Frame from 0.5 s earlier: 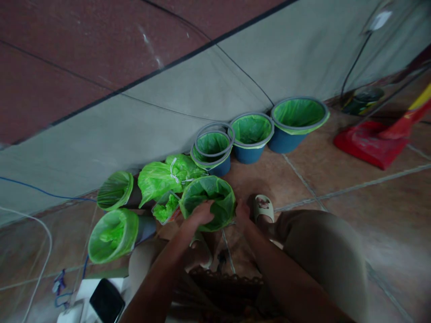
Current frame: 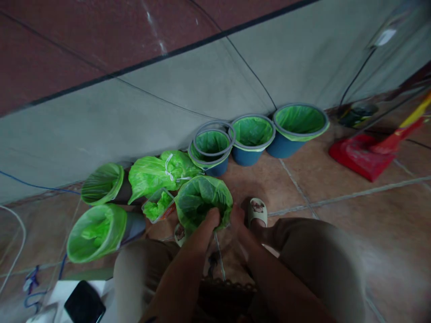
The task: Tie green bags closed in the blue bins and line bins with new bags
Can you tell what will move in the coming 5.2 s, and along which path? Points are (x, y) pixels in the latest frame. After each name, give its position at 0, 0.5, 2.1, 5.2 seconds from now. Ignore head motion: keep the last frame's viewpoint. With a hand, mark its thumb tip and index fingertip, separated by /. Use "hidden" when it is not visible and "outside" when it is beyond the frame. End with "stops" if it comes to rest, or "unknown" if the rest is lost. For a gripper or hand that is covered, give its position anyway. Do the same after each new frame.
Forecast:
right hand: (234, 204)/(228, 209) (236, 200)/(230, 204) (230, 203)/(229, 199) (223, 196)/(231, 191)

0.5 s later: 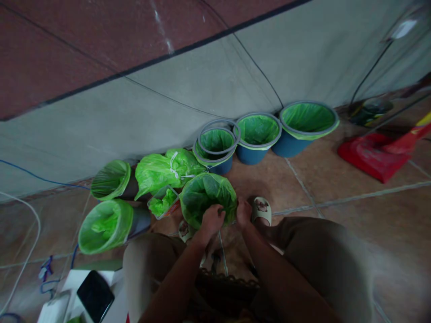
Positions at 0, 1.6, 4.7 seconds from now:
left hand: (223, 213)/(222, 209) (225, 223)/(228, 217) (216, 197)/(217, 196)
right hand: (240, 198)/(234, 202) (234, 201)/(233, 197) (227, 194)/(235, 189)

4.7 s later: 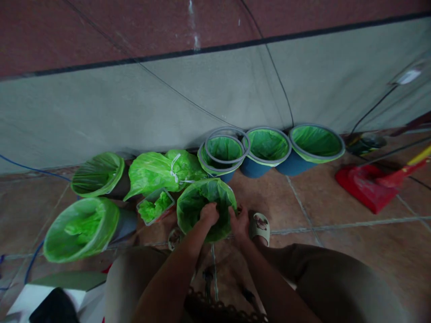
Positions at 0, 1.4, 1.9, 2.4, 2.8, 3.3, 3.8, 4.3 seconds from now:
green bin liner bag: (206, 208) (198, 208) (200, 209) (201, 209) (199, 208) (198, 213) stops
gray plastic bin ring: (227, 145) (227, 145) (227, 145) (227, 145) (227, 147) (196, 176) (214, 189) (208, 208)
left hand: (218, 210)/(218, 209) (188, 184)/(189, 189) (194, 189)/(193, 190) (195, 185)/(196, 191) (196, 191)/(194, 185) (164, 163)/(174, 168) (187, 192)/(184, 196) (184, 214)/(178, 216)
right hand: (231, 208)/(238, 203) (210, 184)/(207, 182) (227, 189)/(229, 188) (218, 183)/(217, 186) (225, 165)/(223, 162) (212, 199)/(206, 196) (234, 201)/(239, 191) (235, 207)/(235, 195)

